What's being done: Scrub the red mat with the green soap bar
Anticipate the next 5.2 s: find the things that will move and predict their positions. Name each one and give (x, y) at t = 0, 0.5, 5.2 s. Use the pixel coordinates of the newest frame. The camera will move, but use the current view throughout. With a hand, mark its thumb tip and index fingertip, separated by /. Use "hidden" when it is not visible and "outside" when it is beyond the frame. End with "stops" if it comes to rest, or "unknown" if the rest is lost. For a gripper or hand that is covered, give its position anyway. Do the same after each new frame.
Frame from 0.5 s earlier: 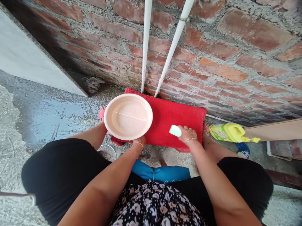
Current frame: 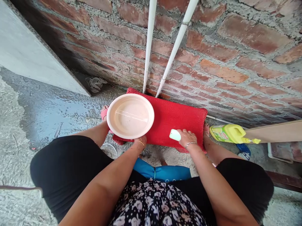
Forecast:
pale green soap bar / scrubber: (176, 135) (162, 142) (177, 109)
right hand: (181, 138)/(178, 132) (169, 145)/(164, 138) (178, 115)/(178, 107)

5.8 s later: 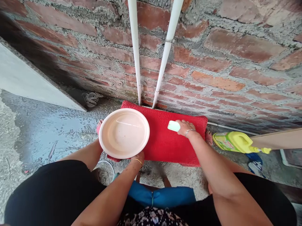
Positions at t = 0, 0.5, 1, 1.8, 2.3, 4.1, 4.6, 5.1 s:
pale green soap bar / scrubber: (174, 126) (153, 129) (195, 148) (192, 165) (153, 139) (163, 153) (161, 144) (189, 141)
right hand: (178, 132)/(176, 123) (157, 134)/(153, 125) (205, 156)/(198, 144) (203, 174)/(195, 160) (207, 172)/(199, 161) (170, 160)/(165, 148) (167, 150)/(162, 139) (192, 143)/(188, 135)

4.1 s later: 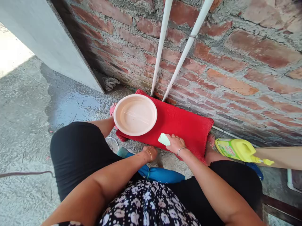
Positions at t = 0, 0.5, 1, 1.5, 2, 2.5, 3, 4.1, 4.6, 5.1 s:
pale green soap bar / scrubber: (165, 139) (164, 131) (191, 135) (185, 129) (190, 115) (215, 125) (214, 128) (176, 134) (180, 131) (201, 136)
right hand: (170, 147)/(167, 136) (169, 137)/(167, 128) (193, 137)/(191, 130) (188, 135)/(187, 127) (192, 119)/(191, 112) (214, 128)/(217, 123) (216, 133)/(217, 127) (180, 138)/(179, 133) (182, 133)/(182, 128) (200, 140)/(200, 133)

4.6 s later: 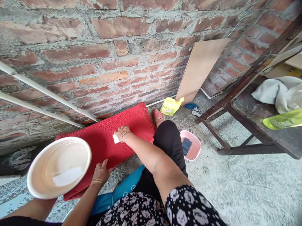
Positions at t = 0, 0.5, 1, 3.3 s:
pale green soap bar / scrubber: (117, 138) (136, 125) (146, 122) (151, 128)
left hand: (109, 167)/(106, 160) (110, 173)/(107, 161) (111, 174)/(108, 160) (111, 176)/(108, 160)
right hand: (118, 138)/(117, 134) (137, 129)/(135, 123) (149, 123)/(146, 118) (153, 128)/(151, 125)

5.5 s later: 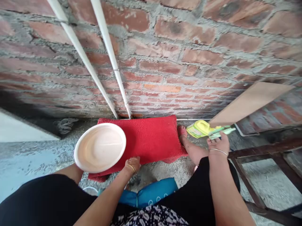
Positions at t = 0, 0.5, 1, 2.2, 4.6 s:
pale green soap bar / scrubber: (221, 132) (151, 143) (150, 143) hidden (177, 136)
right hand: (216, 131)/(214, 129) (156, 147)/(152, 138) (155, 146)/(151, 140) unknown

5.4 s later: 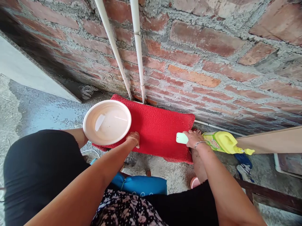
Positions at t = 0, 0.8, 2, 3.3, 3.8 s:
pale green soap bar / scrubber: (183, 138) (143, 112) (180, 117) (139, 117) (154, 119)
right hand: (189, 144)/(184, 134) (146, 116)/(145, 108) (180, 121)/(182, 115) (143, 120)/(142, 114) (157, 123)/(157, 116)

